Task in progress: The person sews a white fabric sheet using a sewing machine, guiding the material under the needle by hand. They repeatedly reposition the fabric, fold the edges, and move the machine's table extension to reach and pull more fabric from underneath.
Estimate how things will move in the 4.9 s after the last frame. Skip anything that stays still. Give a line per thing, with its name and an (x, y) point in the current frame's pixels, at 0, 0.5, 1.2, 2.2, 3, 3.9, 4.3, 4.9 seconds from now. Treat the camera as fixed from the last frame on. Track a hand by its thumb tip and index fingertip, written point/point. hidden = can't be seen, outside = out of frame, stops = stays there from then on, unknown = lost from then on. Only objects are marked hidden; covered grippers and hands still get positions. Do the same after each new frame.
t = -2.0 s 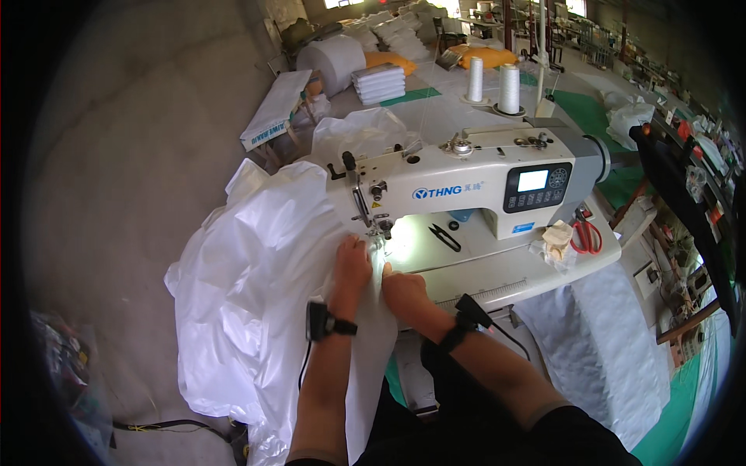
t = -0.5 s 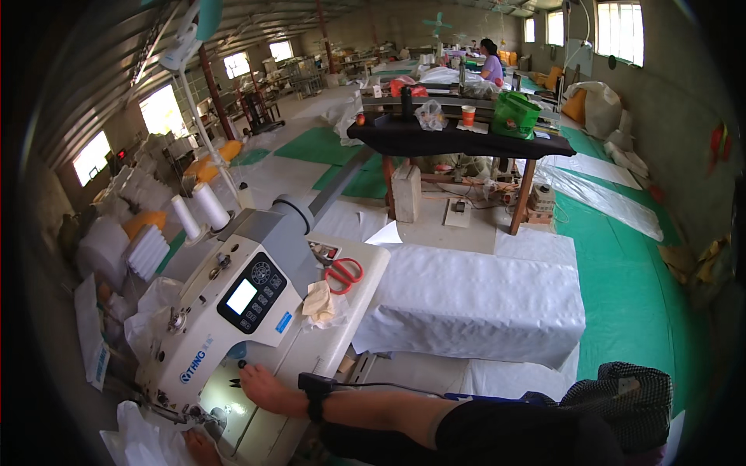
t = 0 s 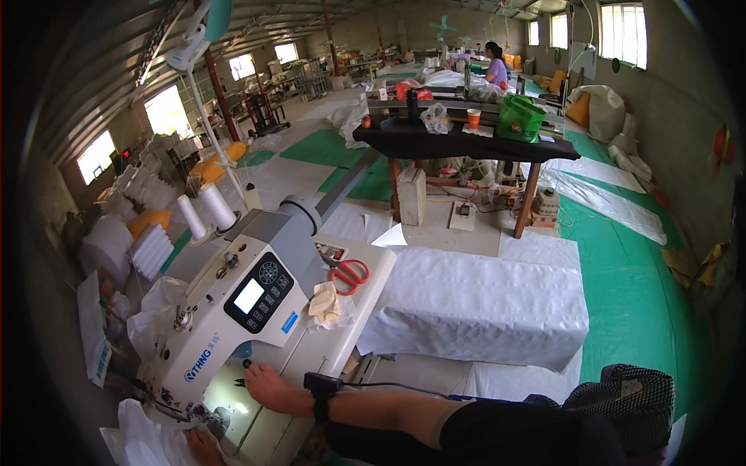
black thread snips: (241, 382) (239, 383) (239, 388) (222, 434) (246, 404) (254, 403) stops
sewn white fabric cover: (149, 438) (151, 448) (154, 456) outside outside outside outside outside
left hand: (200, 433)/(197, 429) (197, 438)/(192, 435) (197, 443)/(194, 441) (206, 451)/(204, 451) outside (240, 455)/(229, 445) (240, 456)/(230, 445) outside
right hand: (258, 389)/(258, 384) (256, 389)/(252, 382) (250, 394)/(251, 386) (242, 436)/(227, 426) (257, 414)/(260, 408) outside outside outside

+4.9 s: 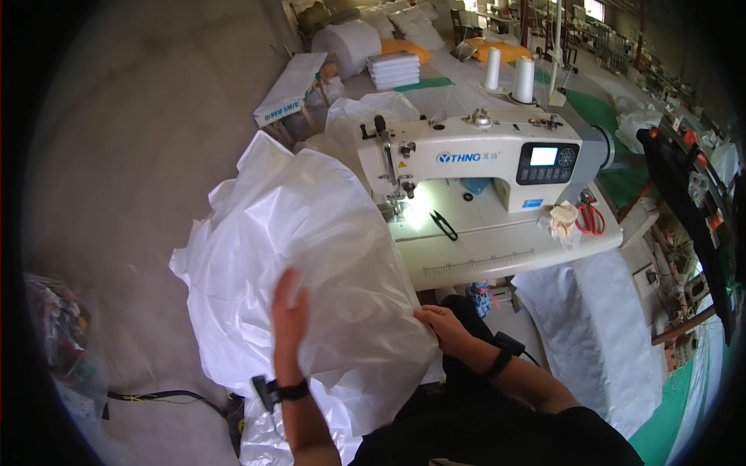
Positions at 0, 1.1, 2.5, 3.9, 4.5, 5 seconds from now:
black thread snips: (444, 226) (444, 226) (432, 221) (467, 210) stops
sewn white fabric cover: (303, 280) (282, 278) (252, 21) hidden hidden hidden
left hand: (303, 294)/(293, 275) (302, 379)/(314, 383) (325, 102)/(322, 73) (346, 345)/(340, 344) (343, 309)/(341, 313) (314, 343)/(315, 346)
right hand: (418, 311)/(412, 315) (332, 356)/(326, 340) (432, 231)/(437, 224) (378, 291)/(358, 247) stops

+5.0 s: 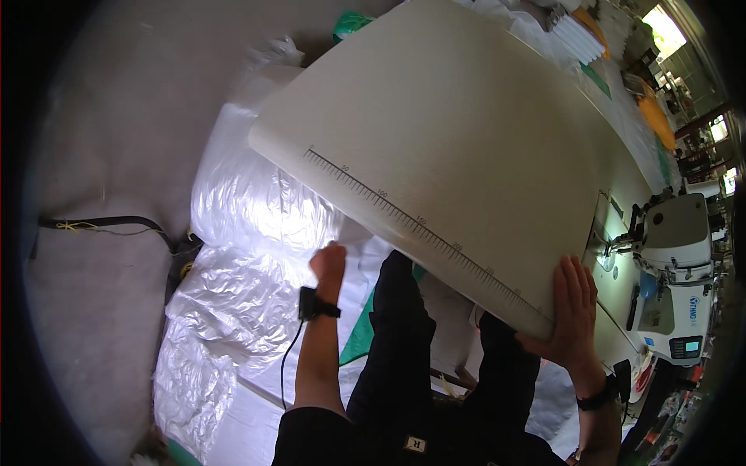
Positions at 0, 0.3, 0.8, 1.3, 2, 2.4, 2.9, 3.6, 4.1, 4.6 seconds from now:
white fabric sheet: (274, 379) (280, 364) (268, 411) (245, 333) stops
translucent plastic sheet: (245, 256) (245, 256) (245, 256) (259, 252) (233, 240) (178, 172) (217, 206) (230, 230) (221, 232) (226, 226)
left hand: (338, 249)/(336, 253) (290, 233)/(291, 240) (374, 255)/(357, 247) (314, 253)/(330, 243) (254, 219)/(258, 214) (191, 96)/(198, 86) (280, 143)/(292, 138) (279, 199)/(296, 181) (232, 221)/(233, 216) (253, 244)/(254, 243)

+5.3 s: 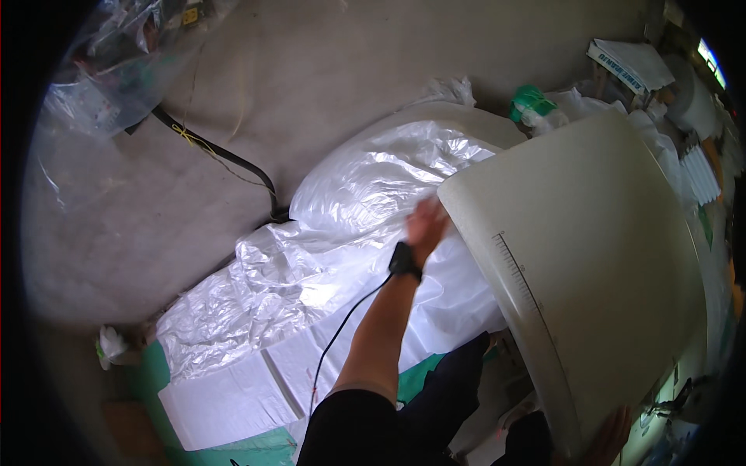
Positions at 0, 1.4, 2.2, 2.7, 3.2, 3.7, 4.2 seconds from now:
white fabric sheet: (326, 355) (336, 379) outside outside outside (522, 426) (513, 452)
left hand: (440, 229)/(437, 211) (461, 356)/(463, 348) unknown
right hand: (561, 449)/(619, 409) (565, 448)/(619, 416) (543, 449)/(549, 436) unknown

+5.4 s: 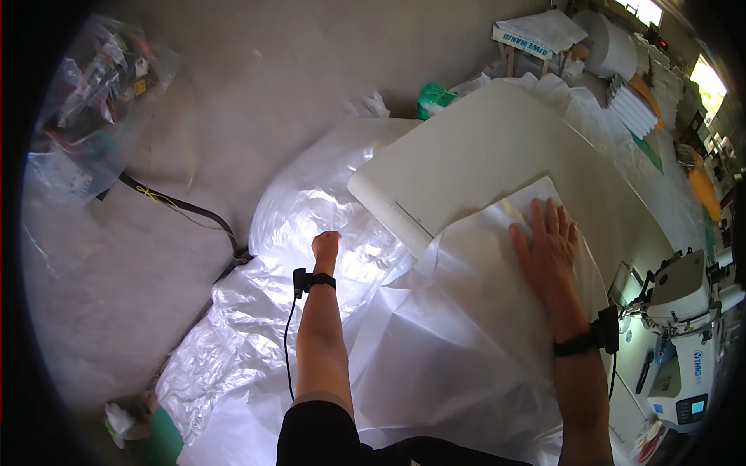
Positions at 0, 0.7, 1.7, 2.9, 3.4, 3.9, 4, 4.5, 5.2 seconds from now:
white fabric sheet: (478, 332) (469, 343) (507, 412) (507, 412) (507, 412) (502, 405) (500, 408) (483, 409) (496, 398)
translucent plastic sheet: (297, 262) (306, 239) (493, 439) (529, 414) (553, 431) (555, 431) (549, 431) (513, 419) (482, 380)
left hand: (337, 234)/(339, 237) (295, 93)/(300, 101) outside/(350, 463) (494, 228)/(505, 212) (439, 215)/(457, 196) (444, 212)/(434, 202) (428, 210)/(420, 204) (390, 217)/(375, 189) (274, 288)/(266, 283)
right hand: (518, 230)/(542, 203) (524, 221)/(543, 200) (630, 438)/(632, 429) (586, 441)/(616, 421) (566, 440)/(571, 437) (572, 446)/(576, 444) (575, 441)/(577, 436) (569, 422)/(553, 410) (586, 374)/(594, 365)

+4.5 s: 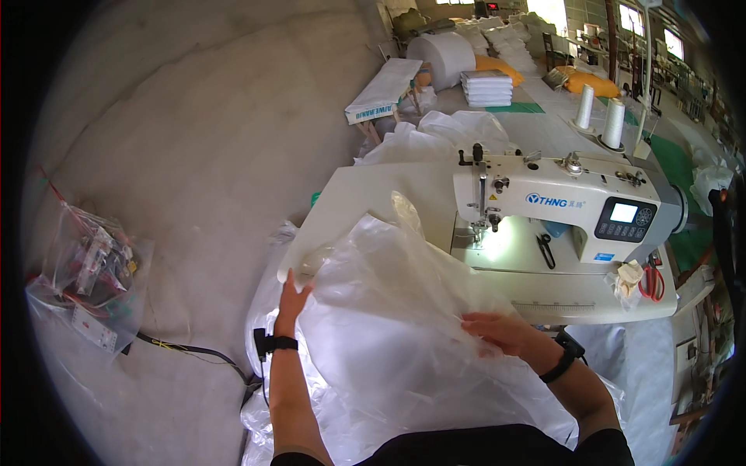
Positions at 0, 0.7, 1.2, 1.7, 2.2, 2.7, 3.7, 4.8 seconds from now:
white fabric sheet: (390, 344) (410, 340) (412, 342) (431, 370) (432, 368) (444, 360) (441, 363) (445, 353)
translucent plastic sheet: (396, 332) (392, 335) (407, 335) (436, 359) (434, 355) (445, 351) (442, 354) (446, 347)
left hand: (307, 284)/(293, 274) (269, 362)/(264, 362) (378, 243)/(360, 235) (453, 291)/(455, 264) (451, 258)/(443, 243) (472, 246)/(461, 250) (477, 255)/(471, 256) (461, 252)/(468, 243)
right hand: (469, 321)/(464, 325) (476, 290)/(482, 281) (472, 309)/(480, 303) (494, 355)/(497, 346) (467, 311)/(483, 284) (471, 303)/(495, 271) (477, 289)/(481, 267) (472, 270)/(478, 254)

